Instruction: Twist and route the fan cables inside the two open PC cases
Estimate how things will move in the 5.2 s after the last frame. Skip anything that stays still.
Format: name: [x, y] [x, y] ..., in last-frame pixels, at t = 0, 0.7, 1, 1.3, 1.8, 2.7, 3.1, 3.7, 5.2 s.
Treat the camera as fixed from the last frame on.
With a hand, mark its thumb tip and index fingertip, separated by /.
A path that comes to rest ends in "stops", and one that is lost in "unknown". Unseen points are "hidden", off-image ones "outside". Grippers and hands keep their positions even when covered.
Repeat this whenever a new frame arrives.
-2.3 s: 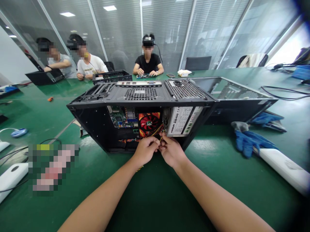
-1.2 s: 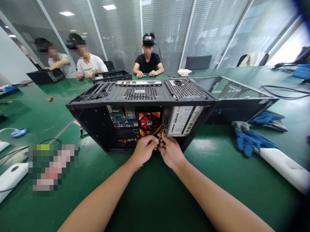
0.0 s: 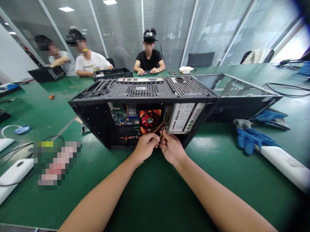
yellow, red and black cable bundle: [160, 134] [160, 134] [160, 134] [159, 134] [158, 135] [158, 134] [158, 133] [157, 135] [150, 133]
left hand: [159, 138]/[159, 143] [160, 137]/[158, 143] [160, 137]/[159, 144] [159, 136]/[159, 144] [158, 140]/[158, 139] [156, 139]/[158, 143] [156, 143]/[156, 142] [149, 140]/[150, 138] [151, 135]/[143, 130]
right hand: [162, 129]/[163, 133] [160, 132]/[161, 135] [160, 131]/[162, 137] [160, 131]/[158, 134] [159, 131]/[161, 137] [160, 132]/[161, 139] [159, 134]/[163, 142] [158, 135]/[162, 142] [154, 141]/[154, 143]

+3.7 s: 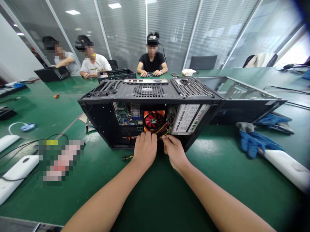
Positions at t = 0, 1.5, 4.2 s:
black PC case with red fan: [148, 114] [148, 114] [138, 106]
yellow, red and black cable bundle: [160, 135] [154, 133] [144, 124]
left hand: [153, 140]/[153, 139] [154, 136]/[146, 130] [107, 123]/[104, 124]
right hand: [161, 135]/[165, 143] [158, 141]/[157, 143] [162, 131]/[176, 119]

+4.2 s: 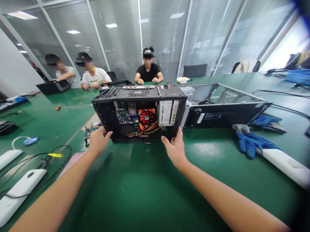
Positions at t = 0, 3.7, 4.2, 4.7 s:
black PC case with red fan: [140, 115] [110, 100] stops
green circuit card with metal bracket: [91, 132] hidden [60, 137] [74, 128]

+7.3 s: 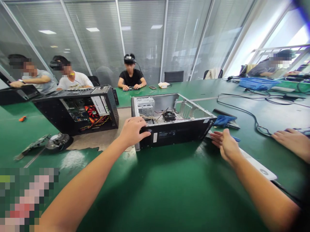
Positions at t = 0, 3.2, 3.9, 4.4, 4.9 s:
PC case with silver interior: [170, 120] [156, 171] [155, 184] [154, 194] [143, 191]
blue work gloves with grey cuffs: [224, 138] [205, 136] stops
left hand: [149, 133]/[146, 128] [101, 174]/[98, 157] [89, 192]/[90, 167] [78, 207]/[81, 176] [126, 175]/[128, 156]
right hand: [223, 130]/[212, 133] [211, 161]/[221, 170] [224, 177]/[227, 182] unknown

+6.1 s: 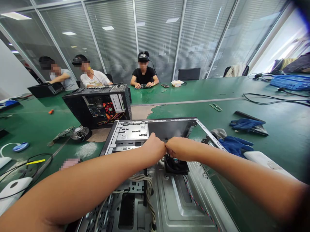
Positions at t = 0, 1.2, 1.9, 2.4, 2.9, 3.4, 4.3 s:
thin red and black wires: [165, 152] [165, 147] [167, 134] [163, 136] [163, 133] [167, 135] [166, 133]
left hand: [158, 153]/[157, 155] [164, 153]/[159, 150] [167, 138]/[165, 138] [164, 136]/[164, 136] [163, 126]/[163, 128] [166, 131]/[164, 135] [168, 132]/[163, 132]
right hand: [173, 154]/[173, 157] [170, 146]/[169, 148] [165, 128]/[168, 129] [165, 131]/[163, 131] [164, 130]/[166, 134] [168, 136]/[167, 140] [166, 129]/[168, 135]

